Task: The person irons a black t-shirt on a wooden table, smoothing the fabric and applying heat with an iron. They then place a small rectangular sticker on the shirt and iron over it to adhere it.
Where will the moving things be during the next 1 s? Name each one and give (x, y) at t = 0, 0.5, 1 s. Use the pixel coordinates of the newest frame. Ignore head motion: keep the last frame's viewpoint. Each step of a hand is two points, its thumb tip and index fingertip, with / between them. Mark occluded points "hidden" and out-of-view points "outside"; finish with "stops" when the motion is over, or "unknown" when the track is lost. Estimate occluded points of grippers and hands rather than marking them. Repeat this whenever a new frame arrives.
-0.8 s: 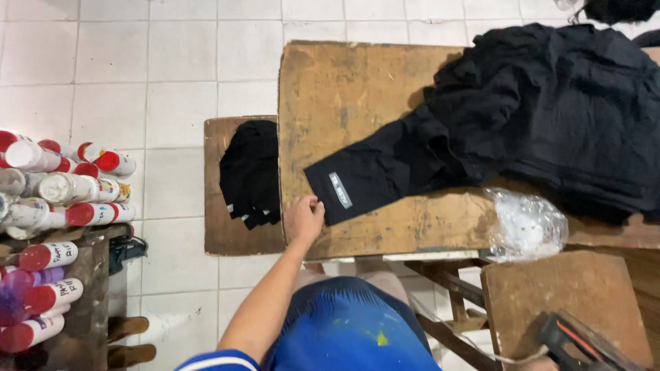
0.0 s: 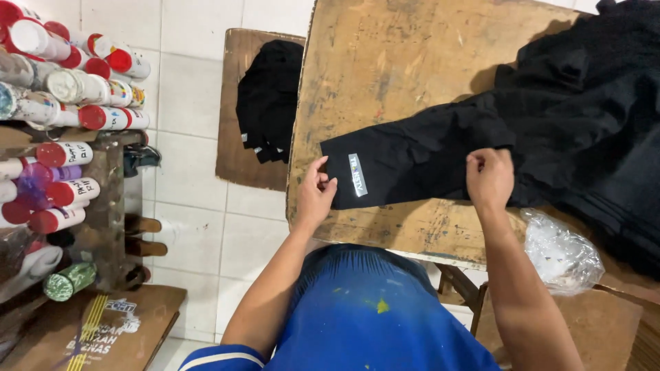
black t-shirt with sticker: (495, 139) (489, 140) (484, 161)
left hand: (334, 182)/(326, 161) (336, 183)/(345, 169) (331, 197)/(328, 176)
right hand: (470, 159)/(476, 157) (483, 160)/(483, 148) (520, 170)/(537, 141)

